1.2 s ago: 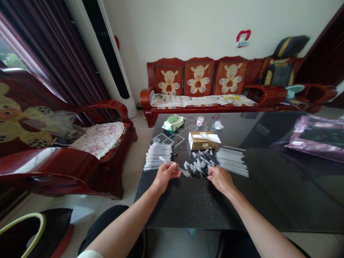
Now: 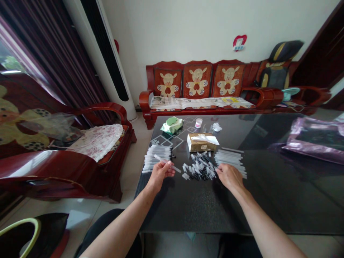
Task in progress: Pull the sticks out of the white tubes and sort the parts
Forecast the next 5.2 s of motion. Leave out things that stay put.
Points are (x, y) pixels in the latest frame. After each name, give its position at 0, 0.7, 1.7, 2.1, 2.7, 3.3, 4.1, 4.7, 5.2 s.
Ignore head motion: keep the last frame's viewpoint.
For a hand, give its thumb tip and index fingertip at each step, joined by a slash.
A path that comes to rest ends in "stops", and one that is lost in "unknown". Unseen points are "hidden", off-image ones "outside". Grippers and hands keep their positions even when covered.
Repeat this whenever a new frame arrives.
translucent white pen tube: (167, 163) (169, 167) (169, 168) (169, 168) (180, 172) (180, 175) stops
left hand: (172, 162)/(173, 166) (175, 166)/(176, 169) (174, 168)/(176, 171) (175, 167)/(177, 171) (180, 169)/(182, 167) (183, 172)/(183, 175) (181, 170)/(181, 177) (181, 169)/(176, 180) (182, 172)/(178, 182)
right hand: (218, 169)/(219, 173) (208, 163)/(209, 165) (203, 163)/(205, 164) (215, 163)/(214, 165) (191, 181)/(192, 187) (189, 180)/(188, 189) (189, 180)/(190, 188) (190, 179)/(191, 189) (190, 181)/(194, 190)

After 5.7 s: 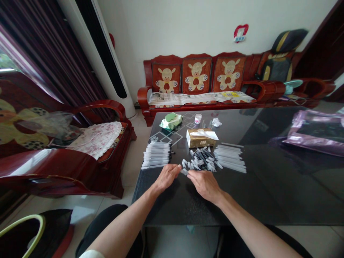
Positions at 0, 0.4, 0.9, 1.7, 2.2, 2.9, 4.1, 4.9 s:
translucent white pen tube: (181, 170) (181, 171) (182, 171) (164, 162) hidden hidden hidden hidden
translucent white pen tube: hidden hidden hidden hidden hidden hidden (154, 169) (173, 172)
left hand: (180, 165)/(176, 176) (181, 168)/(177, 178) (182, 166)/(178, 178) (169, 157)/(167, 168) (184, 176)/(187, 175) (185, 180)/(188, 178) (163, 168)/(165, 166) (184, 176)/(187, 176)
right hand: (189, 175)/(191, 181) (189, 177)/(191, 181) (188, 175)/(190, 179) (194, 171)/(195, 176) (234, 155)/(232, 152) (222, 157)/(219, 153) (205, 164)/(201, 162) (187, 174)/(187, 182)

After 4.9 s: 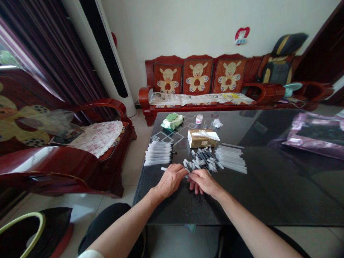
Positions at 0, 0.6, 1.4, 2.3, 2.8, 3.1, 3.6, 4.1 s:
translucent white pen tube: (175, 171) (174, 163) (174, 162) (174, 162) (174, 162) (174, 162) (171, 160) (171, 161)
left hand: (185, 175)/(189, 176) (176, 160)/(180, 163) (177, 159)/(180, 163) (177, 159)/(180, 163) (177, 160)/(180, 163) (177, 159)/(180, 163) (174, 156)/(176, 160) (174, 158)/(175, 161)
right hand: (189, 174)/(189, 182) (189, 169)/(187, 177) (190, 170)/(189, 176) (191, 168)/(189, 177) (190, 171)/(189, 178) (191, 168)/(189, 178) (192, 174)/(193, 175) unknown

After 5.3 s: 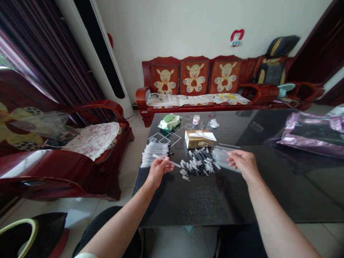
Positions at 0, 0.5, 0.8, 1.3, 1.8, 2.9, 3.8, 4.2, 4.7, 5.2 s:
translucent white pen tube: (167, 161) (170, 163) stops
left hand: (169, 158)/(168, 159) (174, 161)/(173, 163) (175, 163)/(175, 165) (175, 163)/(175, 166) (175, 164)/(176, 166) stops

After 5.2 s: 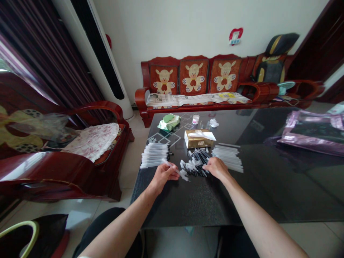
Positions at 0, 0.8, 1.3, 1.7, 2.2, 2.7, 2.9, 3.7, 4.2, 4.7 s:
translucent white pen tube: (171, 166) (171, 166) (171, 166) (171, 166) (173, 167) (176, 168) (177, 171) (179, 174) (178, 172) (178, 175)
left hand: (176, 166)/(177, 168) (177, 166)/(177, 168) (177, 166)/(177, 168) (177, 166)/(176, 168) (178, 167)/(178, 168) (176, 164)/(176, 165) (181, 169)/(180, 171) (183, 173)/(184, 176) (181, 170)/(179, 178) (182, 174)/(180, 180)
right hand: (204, 166)/(208, 168) (226, 178)/(227, 179) (213, 167)/(208, 162) (211, 168)/(204, 163) (191, 172)/(185, 169) (187, 175)/(186, 181) (187, 175)/(186, 183) (186, 176)/(184, 185) (187, 176)/(190, 183) (188, 177)/(187, 187)

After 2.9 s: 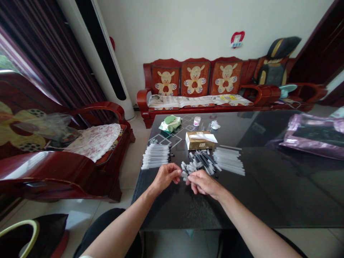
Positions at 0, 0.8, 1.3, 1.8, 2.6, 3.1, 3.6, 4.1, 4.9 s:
translucent white pen tube: (178, 173) (180, 176) (180, 174) (179, 177) (180, 177) (162, 167) hidden hidden hidden
left hand: (182, 171)/(181, 173) (184, 175)/(185, 178) (182, 172)/(180, 180) (183, 176)/(181, 182) (181, 175)/(178, 182) (170, 165)/(168, 173) (179, 170)/(180, 173) (181, 174)/(182, 172) (179, 176)/(184, 171)
right hand: (188, 177)/(187, 185) (187, 178)/(185, 187) (188, 178)/(191, 185) (189, 179)/(188, 190) (188, 180)/(191, 188) (194, 174)/(197, 181) (230, 157)/(227, 155) (226, 164)/(224, 165) (203, 169)/(200, 168)

